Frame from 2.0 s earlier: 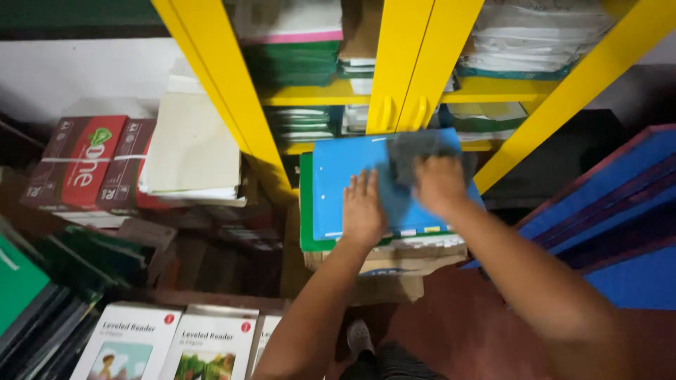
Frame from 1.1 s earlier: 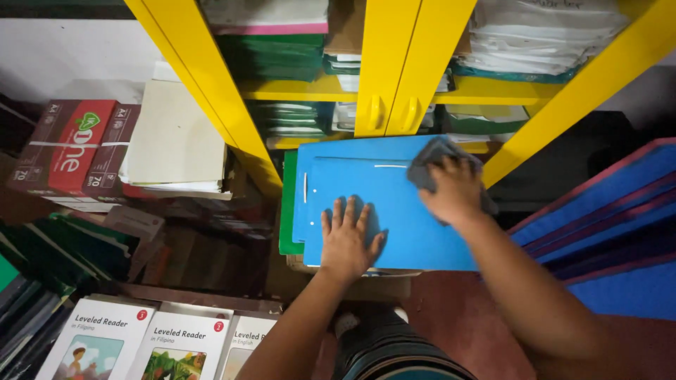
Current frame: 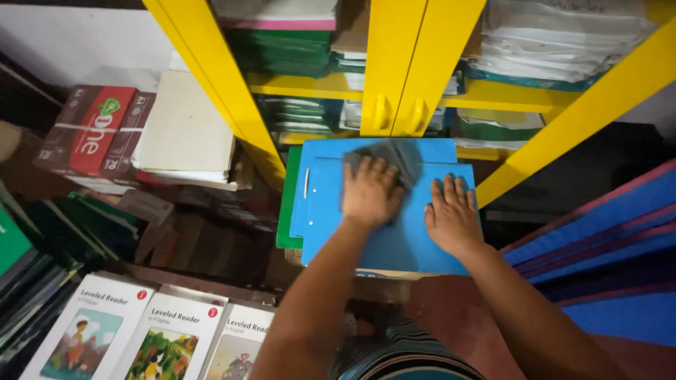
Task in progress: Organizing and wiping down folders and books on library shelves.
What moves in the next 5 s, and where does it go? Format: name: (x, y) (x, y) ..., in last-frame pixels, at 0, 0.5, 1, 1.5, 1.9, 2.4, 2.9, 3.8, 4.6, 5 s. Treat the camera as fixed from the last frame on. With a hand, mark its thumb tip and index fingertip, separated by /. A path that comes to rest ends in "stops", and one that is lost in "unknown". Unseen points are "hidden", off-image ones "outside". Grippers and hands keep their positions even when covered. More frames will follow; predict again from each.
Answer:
dark gray cloth: (382, 172) (376, 202) (399, 198) (359, 181) (468, 195) (446, 256) (336, 171) (412, 214) (376, 173) (367, 179)
plain blue folder: (391, 214) (384, 216) (394, 218) (402, 228) (394, 228) (359, 240) (351, 234) (353, 240) (313, 238) (318, 229)
left hand: (402, 190)/(395, 168) (396, 214)/(385, 186) (349, 201)/(335, 187) (361, 222)/(330, 199) (370, 229)/(339, 200) (340, 223)/(318, 195) (394, 286)/(356, 239) (312, 286)/(296, 261) (273, 191)/(281, 188) (276, 188)/(284, 180)
right hand: (427, 207)/(436, 182) (430, 197)/(436, 173) (382, 237)/(377, 208) (339, 211)/(336, 178) (443, 202)/(455, 181) (441, 256)/(422, 242) (321, 211)/(314, 180) (395, 254)/(388, 220) (345, 203)/(346, 176) (347, 209)/(341, 185)

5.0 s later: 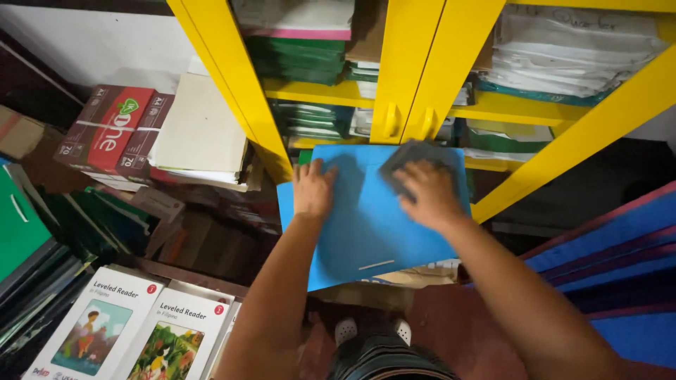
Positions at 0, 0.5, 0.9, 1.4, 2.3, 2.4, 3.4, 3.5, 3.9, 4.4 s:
dark gray cloth: (420, 171) (477, 172) (477, 172) (477, 172) hidden hidden hidden hidden hidden hidden
plain blue folder: (370, 220) (374, 219) (408, 252) (427, 340) outside outside outside outside outside outside
left hand: (330, 178)/(338, 171) (311, 224)/(290, 222) (344, 286)/(317, 259) outside outside outside unknown
right hand: (402, 200)/(397, 176) (438, 209)/(439, 202) (471, 258)/(468, 247) (518, 295)/(520, 271) outside outside outside outside outside outside

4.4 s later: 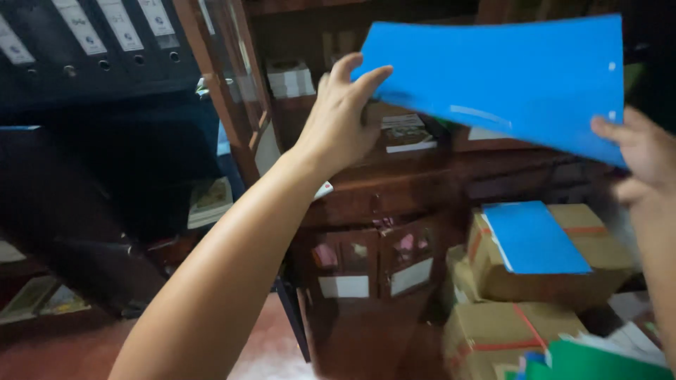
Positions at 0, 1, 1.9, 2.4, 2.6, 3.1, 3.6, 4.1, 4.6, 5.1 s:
plain blue folder: (496, 79) outside outside outside outside hidden hidden hidden hidden hidden
white Leveled Reader in English booklet: (372, 42) (372, 42) (372, 42) (372, 42) (372, 42) (372, 42) (372, 42) (381, 55) (386, 61) (405, 77)
left hand: (367, 119)/(388, 69) outside outside outside outside unknown
right hand: (600, 122)/(588, 118) outside outside outside outside outside unknown

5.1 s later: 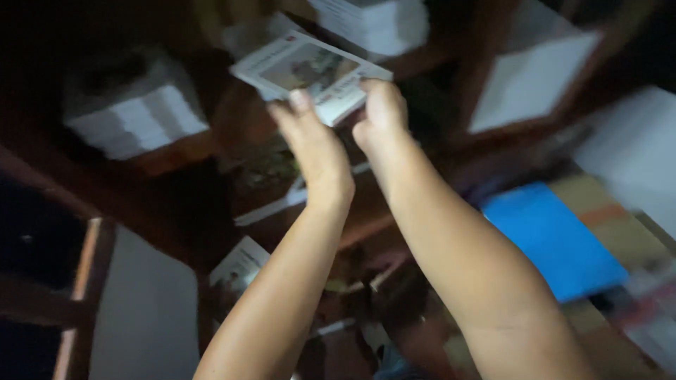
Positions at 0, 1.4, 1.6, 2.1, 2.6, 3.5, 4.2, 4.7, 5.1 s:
white Leveled Reader in English booklet: (309, 72) outside hidden outside outside outside outside stops
left hand: (290, 84)/(272, 98) outside outside outside outside unknown

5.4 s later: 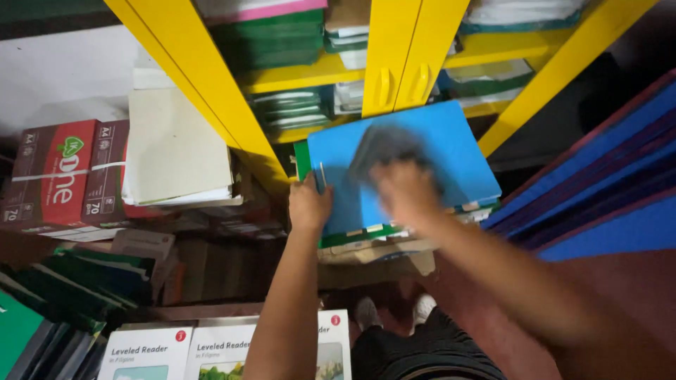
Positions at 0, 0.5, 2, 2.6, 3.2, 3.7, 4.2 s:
dark gray cloth: (393, 160) (440, 121) (363, 138) (557, 181) (536, 210) (483, 77) (404, 172)
blue folder with index tabs: (401, 169) (412, 175) (416, 182) (402, 184) (401, 200) (411, 160) (350, 166)
left hand: (330, 190)/(311, 175) (360, 203)/(332, 185) (428, 192)/(404, 170) (405, 148)/(393, 125) (396, 152)/(381, 141) (387, 178)/(384, 167) (348, 194)/(337, 200)
right hand: (383, 194)/(381, 166) (416, 147)/(422, 133) (363, 164)/(354, 147) (577, 166)/(567, 149) (559, 179)/(532, 182) (499, 68)/(492, 43) (411, 202)/(398, 186)

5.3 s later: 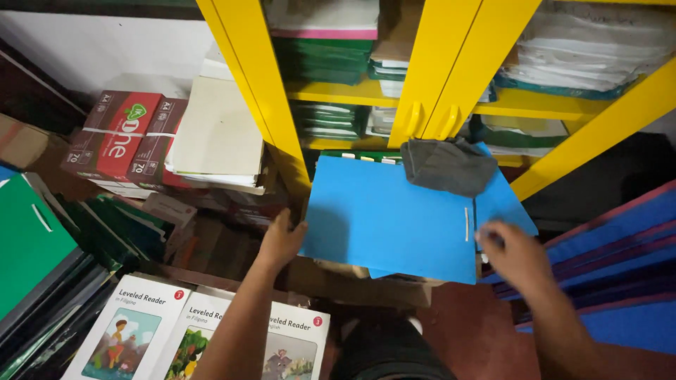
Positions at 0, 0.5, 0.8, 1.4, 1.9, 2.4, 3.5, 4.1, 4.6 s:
blue folder with index tabs: (391, 218) (427, 238) (427, 218) (390, 183) (403, 236) (302, 368) hidden hidden outside
left hand: (308, 224)/(294, 212) (333, 256)/(338, 245) (348, 227)/(347, 206) (307, 227)/(306, 228) (317, 259)/(314, 238) outside unknown
right hand: (480, 239)/(481, 228) (518, 264)/(519, 248) (496, 227)/(498, 219) (460, 163)/(458, 149) (487, 248)/(484, 218) (456, 328)/(433, 276) outside outside outside

